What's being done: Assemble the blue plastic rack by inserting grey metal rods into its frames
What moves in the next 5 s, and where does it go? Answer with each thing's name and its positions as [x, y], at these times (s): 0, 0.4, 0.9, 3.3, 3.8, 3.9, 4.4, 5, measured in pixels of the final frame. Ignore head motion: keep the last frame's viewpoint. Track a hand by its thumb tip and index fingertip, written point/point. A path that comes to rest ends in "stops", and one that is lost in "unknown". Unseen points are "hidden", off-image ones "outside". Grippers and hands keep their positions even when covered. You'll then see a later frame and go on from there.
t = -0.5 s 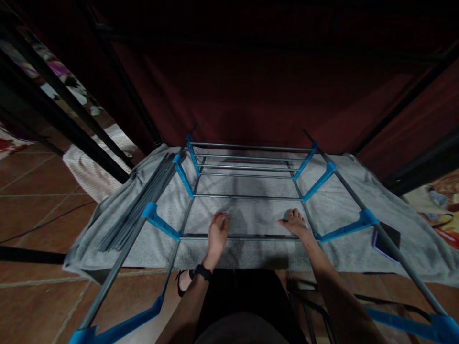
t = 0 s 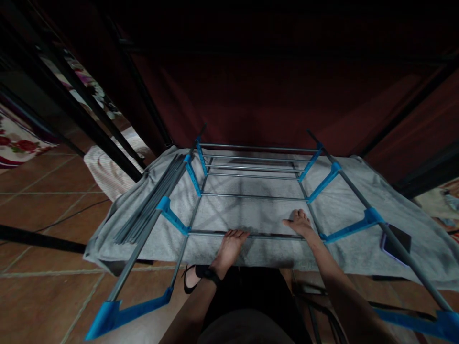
left hand: [239, 242]/[250, 236] [232, 275]/[244, 267] [129, 297]/[135, 285] unknown
right hand: [284, 221]/[296, 212] [285, 221]/[296, 212] [285, 221]/[297, 213] [285, 220]/[296, 212] [285, 220]/[295, 212] [286, 220]/[292, 212] [295, 221]/[293, 211] [301, 209]/[301, 210]

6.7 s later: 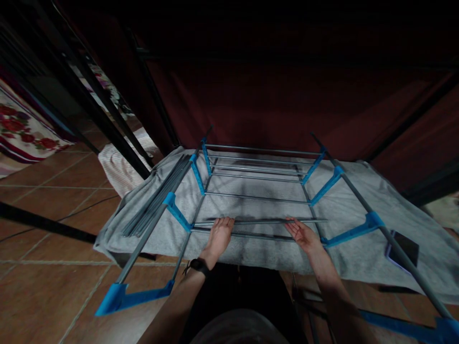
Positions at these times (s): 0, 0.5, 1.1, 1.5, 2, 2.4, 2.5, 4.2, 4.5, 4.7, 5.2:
grey metal rod: [258, 221] [256, 214] [254, 215] [254, 215] [256, 207] [256, 202] [257, 205] [250, 199] stops
left hand: [226, 228]/[234, 223] [225, 219]/[232, 215] [224, 219]/[230, 216] [224, 219]/[231, 214] [227, 207]/[235, 203] [213, 207]/[212, 205] [210, 203]/[208, 202] [202, 203]/[193, 197] unknown
right hand: [294, 223]/[294, 219] [284, 219]/[285, 215] [280, 219]/[280, 216] [281, 219]/[281, 216] [276, 209]/[277, 208] [276, 208]/[280, 206] [276, 209]/[279, 207] [300, 197]/[300, 195] [299, 200]/[299, 198] [299, 198]/[300, 196] [300, 196]/[301, 194]

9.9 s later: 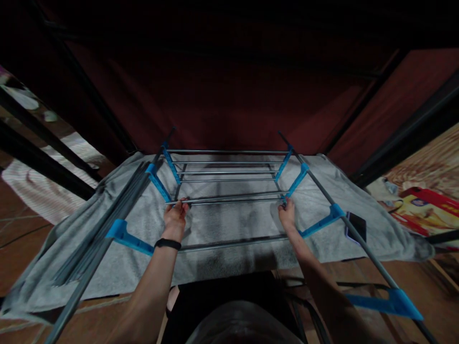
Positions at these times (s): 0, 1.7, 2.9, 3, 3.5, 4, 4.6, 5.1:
left hand: [182, 203]/[179, 202] [174, 201]/[164, 197] [172, 199]/[171, 198] stops
right hand: [280, 207]/[283, 196] [202, 203]/[198, 199] [199, 202]/[200, 200] [200, 201]/[200, 200] [187, 200]/[182, 198] [169, 201]/[169, 200] stops

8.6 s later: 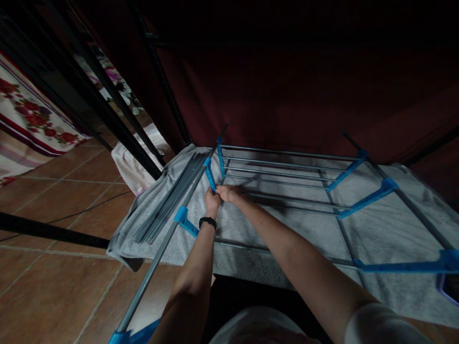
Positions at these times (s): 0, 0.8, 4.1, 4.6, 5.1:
grey metal rod: [273, 203] [274, 202] [274, 196] [272, 190] [274, 191]
right hand: [216, 191]/[215, 193] [216, 191]/[216, 194] [309, 204]/[306, 202] [309, 199]/[306, 197] [308, 199]/[306, 196]

